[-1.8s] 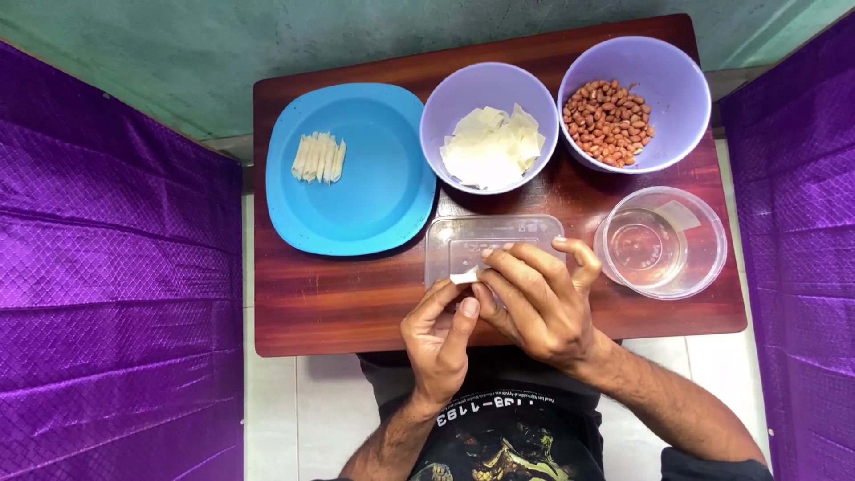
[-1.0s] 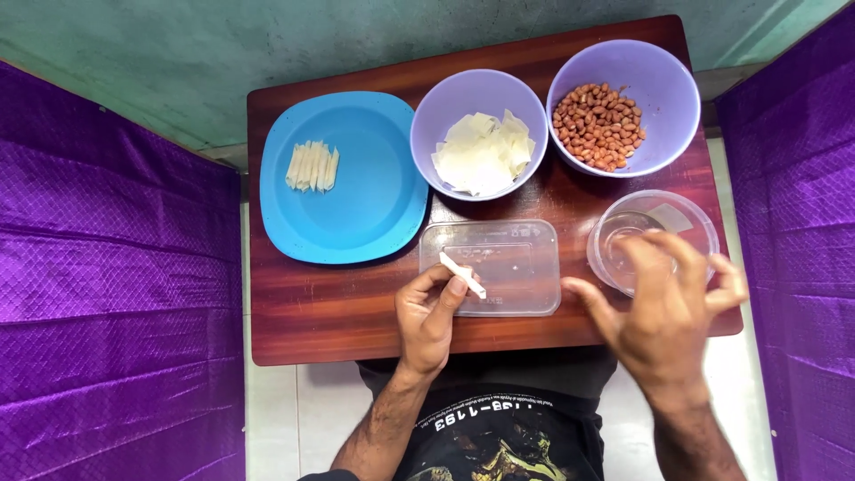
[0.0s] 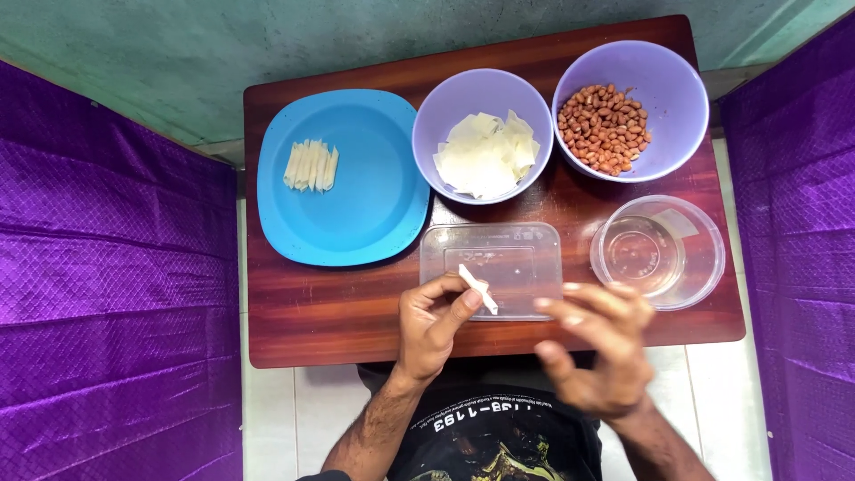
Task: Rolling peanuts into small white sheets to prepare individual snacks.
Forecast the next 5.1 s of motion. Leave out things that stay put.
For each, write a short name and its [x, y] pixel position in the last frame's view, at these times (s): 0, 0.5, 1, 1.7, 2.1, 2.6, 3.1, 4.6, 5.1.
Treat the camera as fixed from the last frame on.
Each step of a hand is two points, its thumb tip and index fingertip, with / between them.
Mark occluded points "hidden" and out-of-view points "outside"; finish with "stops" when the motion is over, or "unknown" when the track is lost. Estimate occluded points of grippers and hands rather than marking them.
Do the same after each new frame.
right hand: [543, 347]/[568, 323] [490, 349]/[511, 322] [492, 347]/[513, 323] [497, 346]/[512, 318] [483, 339]/[484, 282] [475, 334]/[481, 287] [470, 329]/[477, 286] [493, 352]/[515, 292] [468, 355]/[495, 286]

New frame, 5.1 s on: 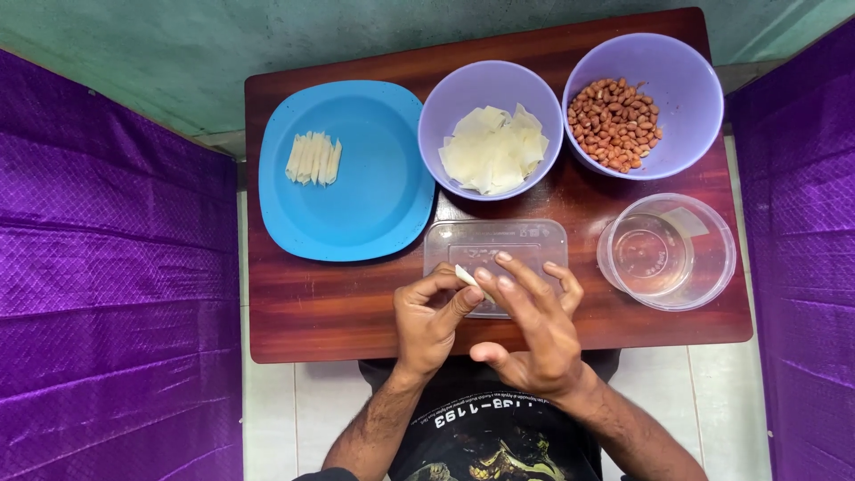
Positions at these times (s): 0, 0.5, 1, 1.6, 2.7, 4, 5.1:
rolled white snack: [470, 281] [469, 284] [473, 287] [477, 284] [487, 293] [473, 285] [472, 289]
left hand: [480, 291]/[478, 291] [474, 291]/[475, 288] [481, 296]/[482, 289] [479, 290]/[484, 279] [489, 300]/[496, 294] [485, 296]/[482, 296] [480, 300]/[485, 294]
right hand: [472, 354]/[501, 285] [489, 362]/[512, 285] [491, 354]/[487, 283] [588, 276]/[651, 242] [491, 358]/[521, 310] [470, 348]/[484, 285] [479, 372]/[492, 294]

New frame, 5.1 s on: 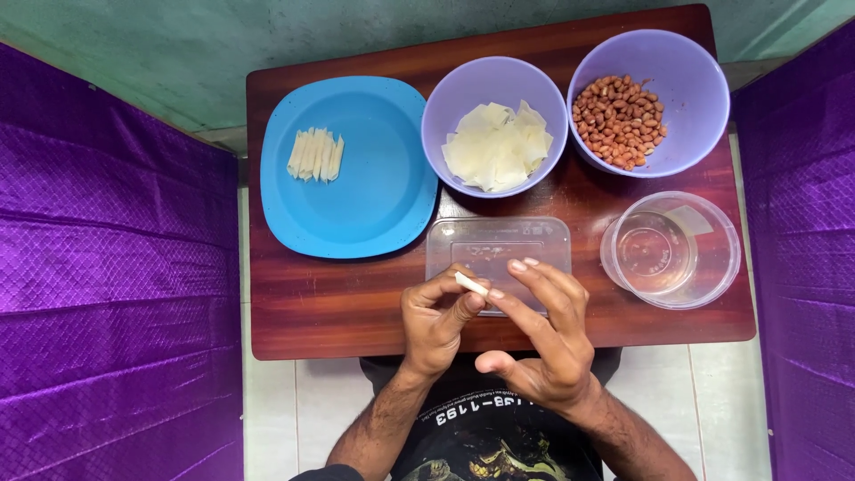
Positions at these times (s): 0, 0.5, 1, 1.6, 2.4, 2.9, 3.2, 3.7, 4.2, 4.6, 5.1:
rolled white snack: [474, 286] [479, 289] [473, 286] [468, 292] [446, 285] [445, 287] [441, 287] [416, 290] [392, 283] [352, 245] [325, 174]
left hand: [483, 297]/[488, 290] [482, 295]/[486, 293] [482, 300]/[483, 292] [478, 305]/[479, 299] [445, 291]/[457, 282] [448, 293]/[455, 281] [448, 293]/[449, 279] [419, 294]/[418, 282] [390, 292]/[385, 270] [350, 262]/[337, 243] [325, 197]/[315, 183]
right hand: [480, 369]/[494, 292] [486, 373]/[508, 301] [491, 376]/[508, 309] [506, 385]/[515, 322] [470, 305]/[475, 281] [459, 298]/[470, 283] [459, 297]/[468, 282] [444, 290]/[454, 261] [412, 276]/[420, 241] [364, 225]/[345, 193] [339, 153]/[301, 134]

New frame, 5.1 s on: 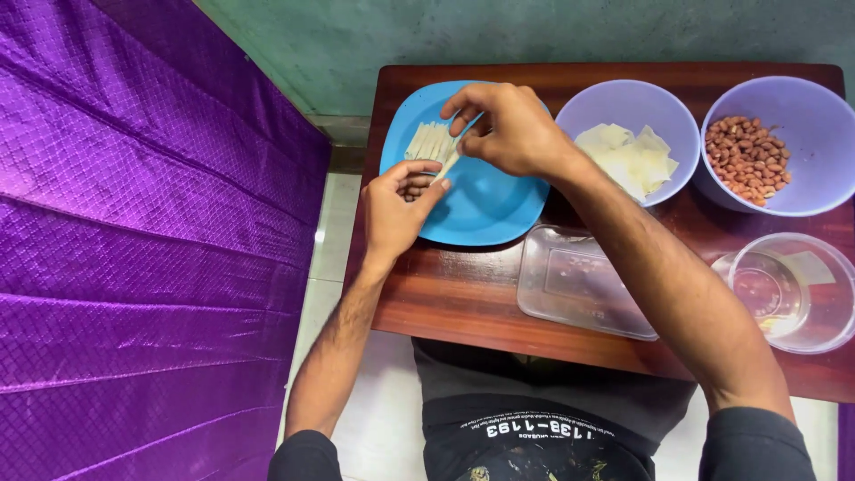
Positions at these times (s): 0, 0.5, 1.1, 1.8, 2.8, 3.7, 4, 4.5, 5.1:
left hand: [448, 182]/[441, 169] [443, 172]/[431, 143] [446, 170]/[431, 142] [448, 174]/[428, 134] [578, 193]/[573, 188] [590, 203]/[626, 166] [605, 179]/[628, 157] [641, 138]/[672, 102] [611, 143]/[627, 135]
right hand: [473, 145]/[444, 121] [464, 125]/[433, 107] [456, 121]/[434, 101] [464, 135]/[447, 102] [784, 168]/[783, 141] [717, 197]/[720, 150] [720, 198]/[713, 162] [752, 150]/[750, 131] [661, 160]/[649, 150]

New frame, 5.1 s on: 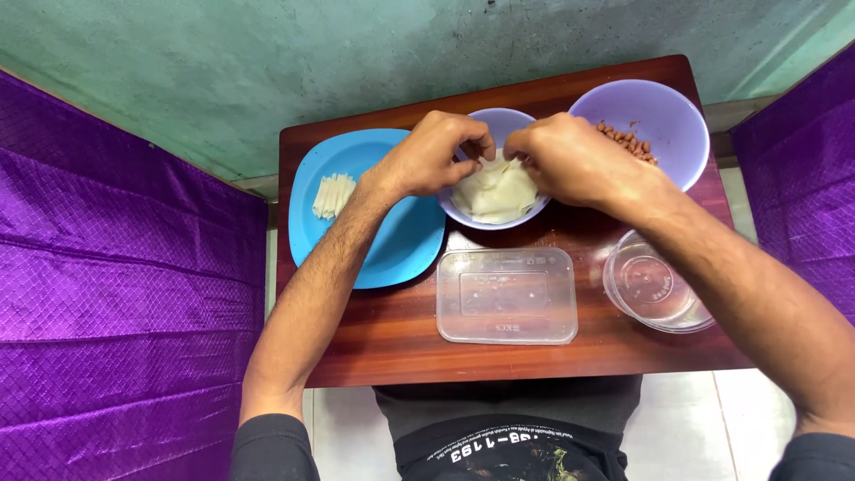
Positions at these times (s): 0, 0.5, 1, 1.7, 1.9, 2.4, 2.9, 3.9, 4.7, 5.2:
small white square sheet: hidden hidden hidden [488, 144] [478, 145] [478, 147] [479, 146] [486, 169] [486, 188] [490, 279]
left hand: [479, 166]/[487, 157] [472, 159]/[474, 153] [469, 156]/[471, 148] [485, 157]/[485, 155] [484, 158]/[484, 154] [491, 174]/[479, 164] [486, 165]/[480, 160] [473, 166]/[477, 170] [469, 184]/[469, 203] [480, 284]/[482, 292]
right hand: [528, 171]/[518, 163] [505, 196]/[492, 172] [507, 169]/[503, 165] [497, 124]/[499, 139] [493, 153]/[488, 148] [490, 155]/[485, 127] [493, 153]/[487, 128] [504, 158]/[498, 158] [501, 186]/[497, 178] [502, 264]/[488, 264]

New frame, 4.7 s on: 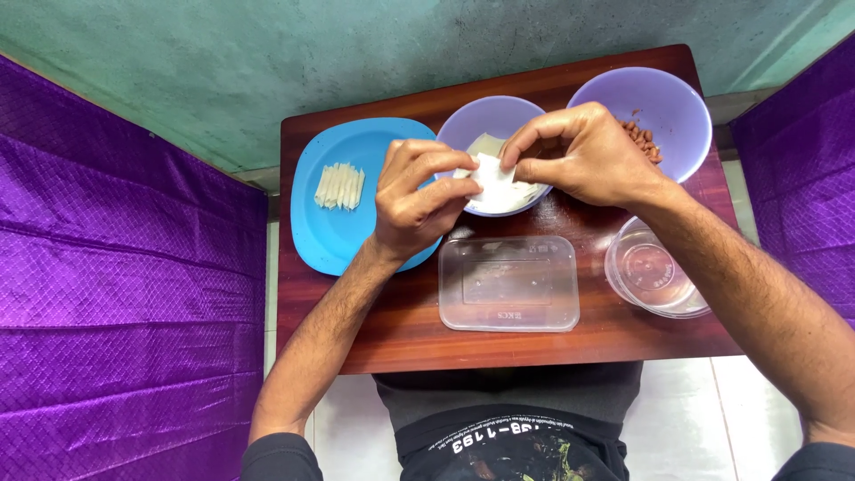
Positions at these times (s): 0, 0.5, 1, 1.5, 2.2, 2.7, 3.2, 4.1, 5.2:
small white square sheet: [493, 178] [495, 270] [506, 297] [507, 284] [513, 287] [507, 293] stops
left hand: [476, 173]/[476, 192] [485, 274]/[487, 282] [491, 295]/[494, 286] [495, 300]/[499, 295] [494, 304]/[498, 296] [497, 310]/[500, 295] [503, 325]/[501, 298] [498, 329]/[497, 306] [485, 320]/[474, 313]
right hand: [506, 176]/[503, 168] [506, 254]/[493, 255] [518, 256]/[517, 255] [519, 309]/[504, 289] [529, 310]/[520, 292] [534, 315]/[525, 304] [651, 166]/[648, 151] [595, 141]/[604, 135] [589, 154]/[582, 150]

